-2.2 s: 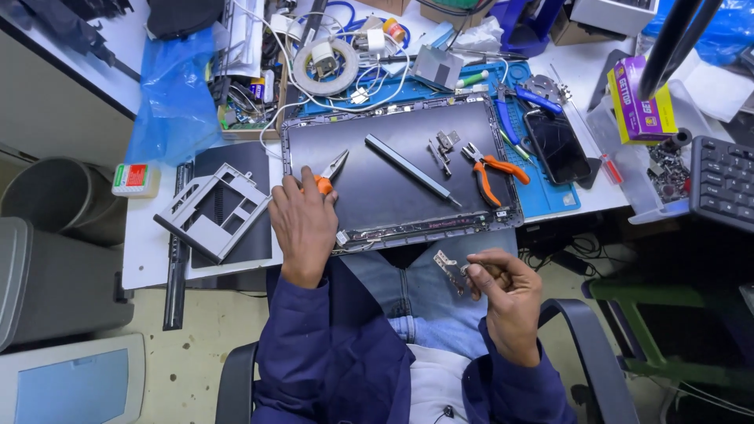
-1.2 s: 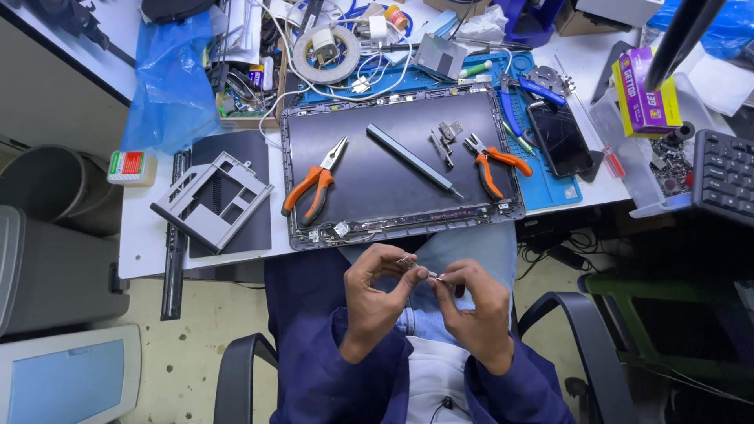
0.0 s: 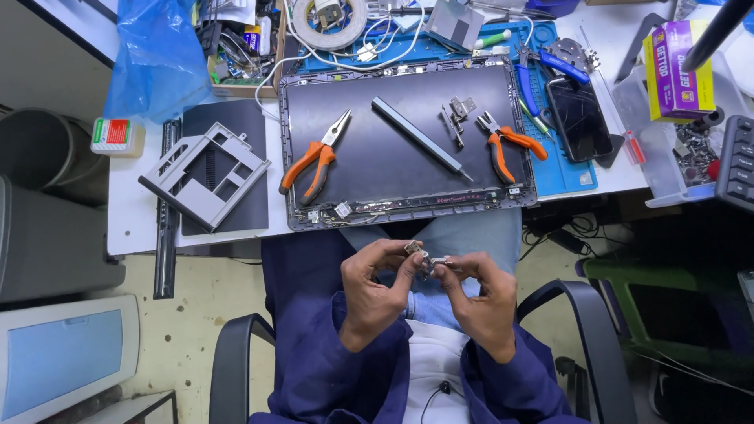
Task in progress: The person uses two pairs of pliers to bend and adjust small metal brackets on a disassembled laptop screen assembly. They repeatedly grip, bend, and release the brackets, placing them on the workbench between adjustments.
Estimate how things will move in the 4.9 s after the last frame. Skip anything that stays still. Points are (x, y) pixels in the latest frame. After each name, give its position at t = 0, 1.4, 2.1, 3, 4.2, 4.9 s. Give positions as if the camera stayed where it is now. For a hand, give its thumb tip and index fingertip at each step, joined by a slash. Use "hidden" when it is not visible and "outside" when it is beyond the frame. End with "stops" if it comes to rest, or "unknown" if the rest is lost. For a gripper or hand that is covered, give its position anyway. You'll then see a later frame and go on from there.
long-nose pliers with orange and grey handles: (323, 150) (307, 147) (392, 259) (411, 267) (394, 261) (404, 264)
metal laptop hinge bracket: (426, 259) (454, 252) (470, 254) (464, 253) (458, 243) (459, 246)
left hand: (421, 253)/(421, 242) (306, 163)/(298, 170) (379, 268)/(384, 263) (427, 280)/(416, 259) (400, 270)/(405, 246) (400, 282)/(409, 247)
right hand: (436, 267)/(445, 264) (468, 259)/(464, 256) (482, 262)/(484, 259) (479, 251)/(479, 257) (473, 243)/(472, 245) (473, 246)/(474, 247)

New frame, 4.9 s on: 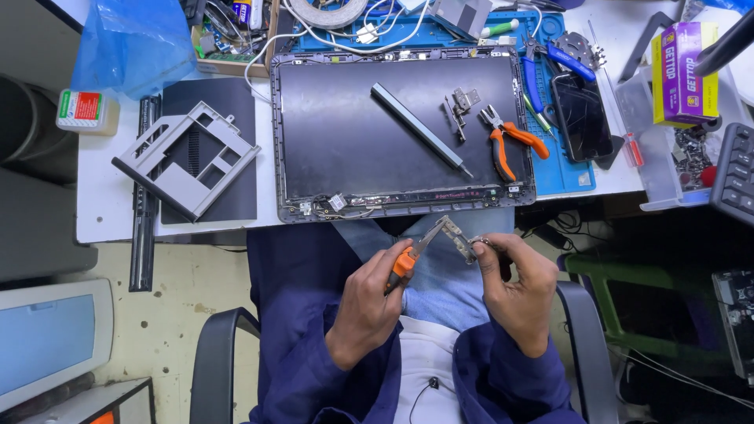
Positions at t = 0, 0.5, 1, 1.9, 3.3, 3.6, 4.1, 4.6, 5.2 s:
long-nose pliers with orange and grey handles: (406, 259) (409, 260) (404, 265) (388, 253) (399, 265) (394, 265) (368, 260) stops
small pliers with orange and black handles: (504, 134) (504, 134) (504, 134) (503, 126) (504, 237) (500, 235) (472, 246) (458, 255) (457, 252)
metal laptop hinge bracket: (463, 243) (456, 241) (452, 244) (437, 229) (446, 248) (443, 249) (417, 239) stops
left hand: (399, 277)/(411, 241) (399, 273)/(407, 238) (416, 273)/(406, 271) (410, 264)/(394, 261) (418, 273)/(404, 265) (414, 273)/(397, 263) (391, 263)/(374, 256) stops
right hand: (479, 243)/(479, 244) (469, 243)/(471, 244) (467, 243)/(468, 245) (489, 142)/(521, 123) (482, 240)/(480, 233) (476, 236)/(476, 233) (461, 249)/(463, 231) (445, 259)/(448, 241) (442, 248)/(453, 229)

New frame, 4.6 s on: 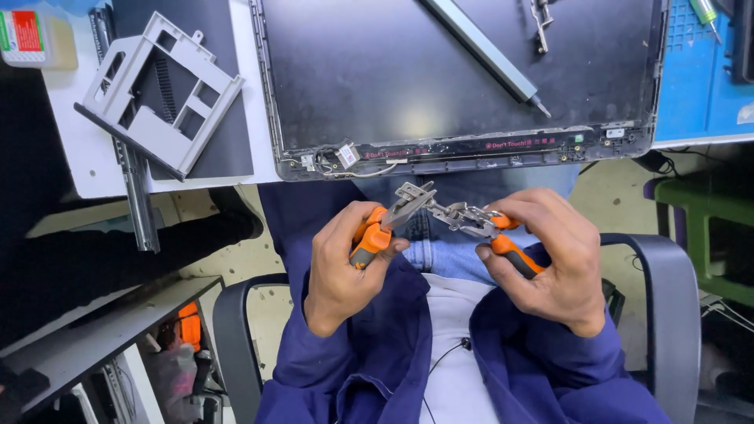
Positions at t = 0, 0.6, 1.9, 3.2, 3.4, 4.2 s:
long-nose pliers with orange and grey handles: (379, 231) (381, 231) (389, 233) (393, 231) stops
small pliers with orange and black handles: (503, 233) (502, 229) (515, 229) stops
metal laptop hinge bracket: (443, 211) (442, 208) (450, 214) (455, 213) (454, 212) (459, 216)
left hand: (408, 237)/(386, 222) (409, 237)/(389, 222) (421, 238)/(398, 219) (426, 239)/(402, 220) stops
right hand: (484, 239)/(492, 214) (481, 224)/(500, 199) (491, 231)/(500, 203) (489, 232)/(501, 208) (489, 231)/(501, 207) (493, 238)/(501, 207)

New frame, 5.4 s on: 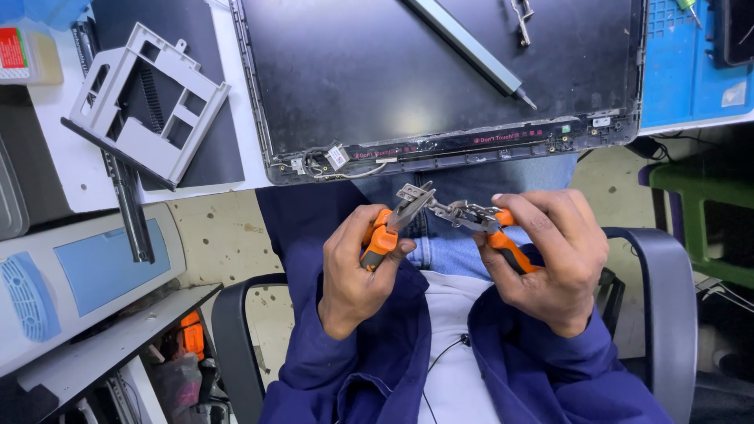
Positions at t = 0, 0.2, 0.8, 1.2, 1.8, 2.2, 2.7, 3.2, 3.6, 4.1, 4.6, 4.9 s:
long-nose pliers with orange and grey handles: (386, 232) (386, 232) (386, 233) (384, 232) (384, 232) (383, 232) (382, 234) (382, 236) (375, 242) (350, 260) (345, 265) (391, 274)
small pliers with orange and black handles: (502, 230) (503, 229) (498, 234) (499, 227) (498, 229) (498, 229) (495, 232) (495, 237) (500, 233) (588, 67) (588, 33) (588, 33)
metal laptop hinge bracket: (442, 208) (442, 208) (442, 212) (440, 207) (438, 206) (438, 206) (437, 210) (437, 214) (428, 211) (415, 212) (424, 214) (469, 238)
left hand: (418, 238)/(397, 221) (418, 238)/(396, 219) (417, 237)/(395, 219) (415, 235)/(395, 219) (415, 236)/(394, 219) (414, 238)/(393, 220) (413, 237)/(392, 222) (414, 241)/(393, 223) (407, 243)/(389, 226) (388, 252)/(375, 248) (388, 251)/(375, 251) (417, 266)/(417, 233)
right hand: (481, 223)/(493, 200) (482, 222)/(494, 200) (474, 237)/(477, 211) (480, 230)/(487, 202) (482, 222)/(491, 199) (477, 228)/(485, 202) (473, 234)/(476, 207) (472, 243)/(473, 216) (480, 244)/(485, 214) (566, 89)/(600, 58) (504, 176)/(504, 121) (470, 257)/(472, 236)

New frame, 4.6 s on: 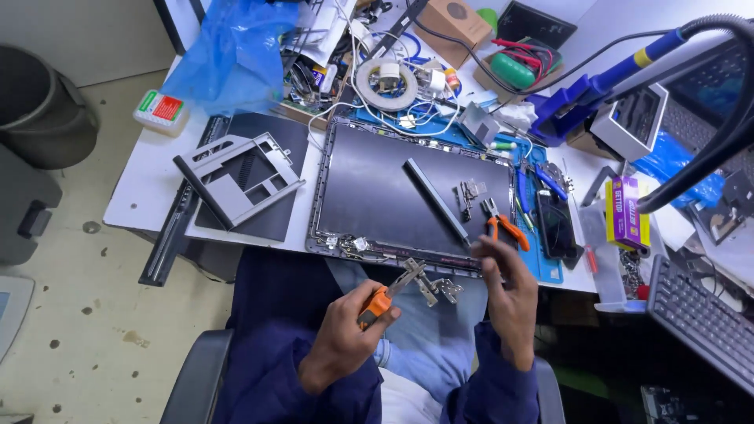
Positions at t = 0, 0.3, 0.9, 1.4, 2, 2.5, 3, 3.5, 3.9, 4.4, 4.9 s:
long-nose pliers with orange and grey handles: (381, 302) (412, 312) (380, 191) (399, 195) (399, 195) (399, 195) (399, 195) (385, 194) (397, 223) (424, 295) (438, 302)
metal laptop hinge bracket: (429, 284) (455, 303) (508, 322) (459, 313) (447, 308) (446, 308) (450, 304) (460, 299) (472, 302) stops
left hand: (399, 307)/(385, 310) (419, 320)/(417, 301) (376, 206)/(367, 187) (439, 270)/(425, 225) (453, 302)/(440, 298) (450, 299)/(445, 296) (449, 297)/(446, 288) (377, 216)/(363, 204) (390, 243)/(382, 236) (408, 300)/(396, 313) (418, 307)/(412, 315)
right hand: (484, 260)/(479, 239) (456, 315)/(458, 301) (513, 329)/(506, 318) (467, 326)/(467, 316) (444, 323)/(447, 331) (448, 324)/(442, 323) (459, 321)/(450, 321) (474, 316)/(465, 310) (488, 317)/(476, 311) (486, 328)/(487, 322) (487, 322)/(485, 317)

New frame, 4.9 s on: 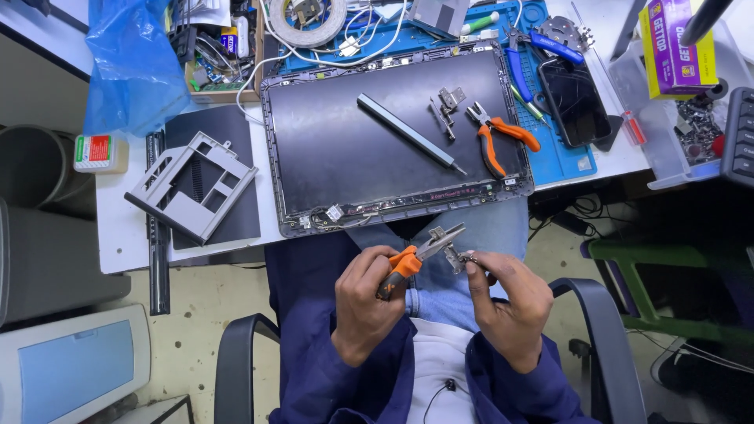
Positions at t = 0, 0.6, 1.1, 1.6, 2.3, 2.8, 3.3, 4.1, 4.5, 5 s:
long-nose pliers with orange and grey handles: (408, 260) (408, 268) (393, 268) (372, 260) (405, 268) (389, 264) (362, 248) (361, 241) (365, 146) (340, 131)
small pliers with orange and black handles: (491, 131) (491, 131) (491, 131) (529, 152) (500, 262) (501, 253) (474, 236) (463, 245) (524, 125) (439, 139)
metal laptop hinge bracket: (454, 251) (453, 255) (442, 249) (419, 238) (444, 254) (430, 250) (404, 233) (401, 225) (430, 112) (386, 117)
left hand: (401, 265)/(395, 275) (414, 278)/(416, 272) (405, 277)/(403, 264) (385, 266)/(386, 255) (414, 281)/(404, 262) (397, 276)/(393, 260) (370, 256)/(370, 248) (369, 245)/(365, 239) (373, 153)/(376, 144) (349, 141)/(349, 143)
right hand: (472, 264)/(471, 258) (473, 257)/(470, 253) (487, 163)/(521, 134) (523, 157)/(530, 147) (471, 260)/(460, 255) (481, 261)/(470, 241) (483, 250)/(445, 218) (465, 264)/(456, 232) (520, 151)/(520, 91) (437, 163)/(435, 132)

